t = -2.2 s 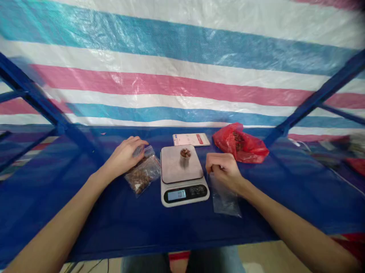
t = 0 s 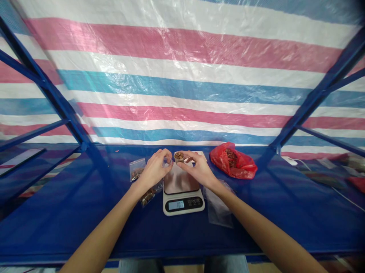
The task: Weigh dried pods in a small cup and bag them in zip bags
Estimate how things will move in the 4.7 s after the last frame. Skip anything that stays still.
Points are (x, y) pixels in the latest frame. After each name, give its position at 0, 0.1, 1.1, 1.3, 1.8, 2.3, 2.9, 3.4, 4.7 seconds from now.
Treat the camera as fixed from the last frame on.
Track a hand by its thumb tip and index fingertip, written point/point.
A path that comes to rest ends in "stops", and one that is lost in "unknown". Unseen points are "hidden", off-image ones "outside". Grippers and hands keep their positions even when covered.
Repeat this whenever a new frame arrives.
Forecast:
small clear plastic cup: (180, 158) (178, 160) (179, 145) (202, 150) (208, 166) hidden hidden hidden (209, 169)
clear zip bag with dried pods: (167, 162) (167, 165) (160, 161) (157, 160) (164, 159) (188, 168) (193, 171) (198, 177) (142, 154)
left hand: (171, 163)/(172, 160) (170, 164)/(171, 161) (171, 157)/(169, 155) (163, 148)/(163, 145) (171, 145)/(164, 150) (191, 154)/(184, 156) (190, 157)/(189, 163) (198, 162)/(197, 168) (148, 141)/(143, 141)
right hand: (177, 164)/(176, 154) (175, 167)/(178, 155) (180, 151)/(174, 142) (201, 153)/(196, 146) (205, 167)/(210, 168) (192, 156)/(195, 168) (199, 159)/(202, 169) (196, 163)/(197, 172) (235, 134)/(228, 138)

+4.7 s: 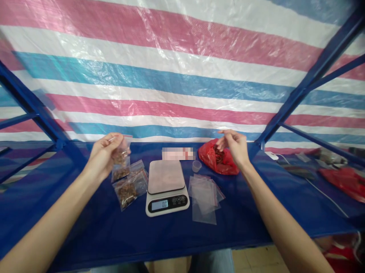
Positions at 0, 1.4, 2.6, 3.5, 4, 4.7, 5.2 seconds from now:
clear zip bag with dried pods: (120, 152) (132, 168) (132, 168) (132, 168) hidden hidden hidden
left hand: (128, 138)/(124, 139) (132, 169)/(136, 168) (133, 163)/(135, 161) stops
right hand: (221, 131)/(215, 134) (221, 153)/(211, 150) (197, 160)/(193, 163) (197, 158)/(195, 160) (185, 162)/(184, 163) (199, 161)/(195, 162) (229, 163)/(224, 163)

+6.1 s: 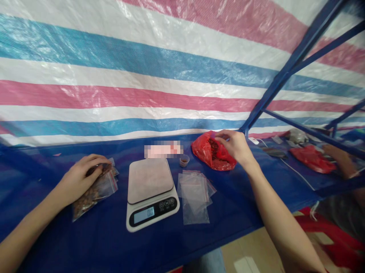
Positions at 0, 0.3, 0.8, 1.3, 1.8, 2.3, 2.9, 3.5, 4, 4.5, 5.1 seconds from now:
right hand: (217, 137)/(215, 138) (193, 149)/(193, 148) (183, 159)/(181, 159) (204, 139)/(201, 139) (215, 157)/(207, 158) (214, 140)/(210, 140) (181, 153)/(180, 152) (180, 154)/(182, 151) (176, 153)/(179, 150) (182, 156)/(182, 156) (183, 153)/(180, 153)

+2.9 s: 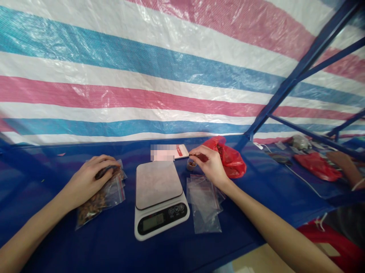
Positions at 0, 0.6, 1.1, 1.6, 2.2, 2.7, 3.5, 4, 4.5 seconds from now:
right hand: (190, 156)/(189, 156) (188, 157)/(190, 154) (185, 157)/(188, 153) (191, 160)/(191, 160) (193, 157)/(190, 156) (226, 163)/(220, 164) (226, 163)/(221, 162) (224, 159)/(217, 163) (218, 147)/(214, 151)

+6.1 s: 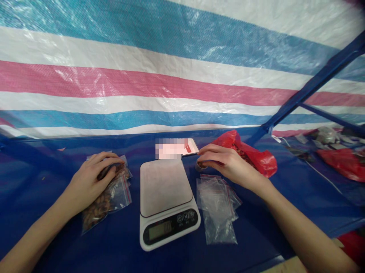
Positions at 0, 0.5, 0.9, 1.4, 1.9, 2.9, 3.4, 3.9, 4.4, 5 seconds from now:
empty clear zip bag: hidden hidden hidden hidden hidden (221, 198) (220, 198) (223, 192) (197, 217) (196, 219)
left hand: (118, 167)/(124, 163) (118, 167)/(124, 163) (118, 168)/(123, 163) (118, 167)/(124, 163) (118, 167)/(124, 162) (94, 160)/(107, 156) (81, 174)/(97, 176) (118, 188)/(133, 185) (186, 205)/(206, 178) (189, 206)/(205, 186)
right hand: (204, 161)/(199, 165) (204, 165)/(202, 164) (204, 162)/(200, 166) (206, 156)/(201, 162) (206, 154)/(200, 156) (220, 161)/(210, 157) (235, 197)/(223, 195) (231, 193)/(234, 193) (198, 229)/(206, 215) (205, 221)/(193, 232)

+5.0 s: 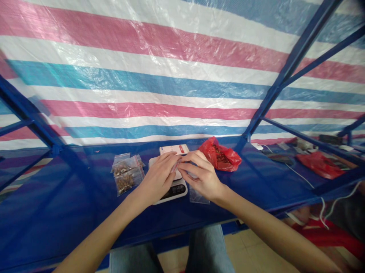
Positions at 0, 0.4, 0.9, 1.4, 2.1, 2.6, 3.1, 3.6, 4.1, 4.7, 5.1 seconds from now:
small clear plastic cup: (190, 160) (190, 160) (190, 160) (190, 160) (190, 160) (190, 160) (190, 160) (168, 164) (166, 167) stops
empty clear zip bag: (177, 168) (172, 174) (163, 169) (156, 166) (136, 162) stops
left hand: (175, 167)/(185, 159) (172, 168)/(179, 167) (170, 178)/(177, 176) (158, 162)/(160, 161) (140, 161)/(141, 159) (140, 161)/(140, 161) (139, 161)/(141, 161) (139, 162)/(142, 161) (140, 163)/(143, 157) (141, 162)/(142, 158) (141, 162)/(141, 159)
right hand: (182, 171)/(175, 169) (180, 178)/(169, 176) (173, 189)/(164, 183) (189, 156)/(181, 157) (183, 189)/(188, 196) (183, 187)/(190, 194) (189, 163)/(188, 145) (168, 166)/(164, 147) (182, 152)/(180, 149) (179, 160)/(174, 157) (202, 143)/(197, 144)

